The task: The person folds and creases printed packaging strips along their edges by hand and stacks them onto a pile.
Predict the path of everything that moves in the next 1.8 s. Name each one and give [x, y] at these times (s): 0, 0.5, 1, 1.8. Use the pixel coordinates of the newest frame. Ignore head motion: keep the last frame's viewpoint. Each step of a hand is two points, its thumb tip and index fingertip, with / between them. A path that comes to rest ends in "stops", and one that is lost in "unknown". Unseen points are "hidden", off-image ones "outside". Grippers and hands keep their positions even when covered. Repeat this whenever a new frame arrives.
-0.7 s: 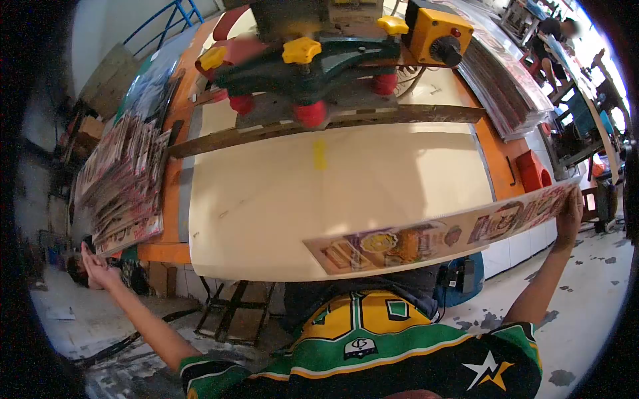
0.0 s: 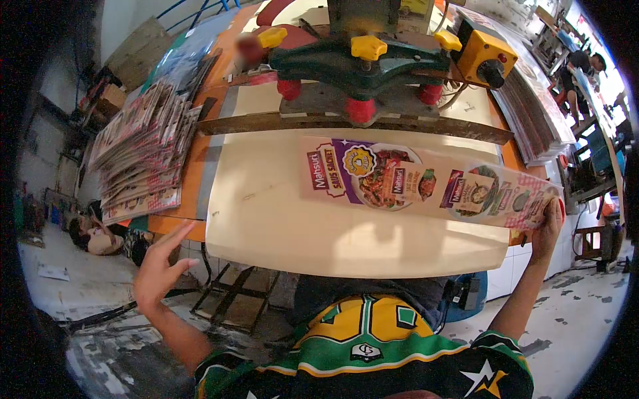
printed packaging strip: [439, 186] [380, 171] [356, 169] [355, 173]
left hand: [188, 263]/[191, 225] [231, 173]/[231, 161] [194, 169]/[201, 162] [194, 167]/[203, 160]
right hand: [555, 200]/[548, 186] [521, 179]/[510, 169] [490, 171]/[471, 163] [485, 172]/[469, 168]

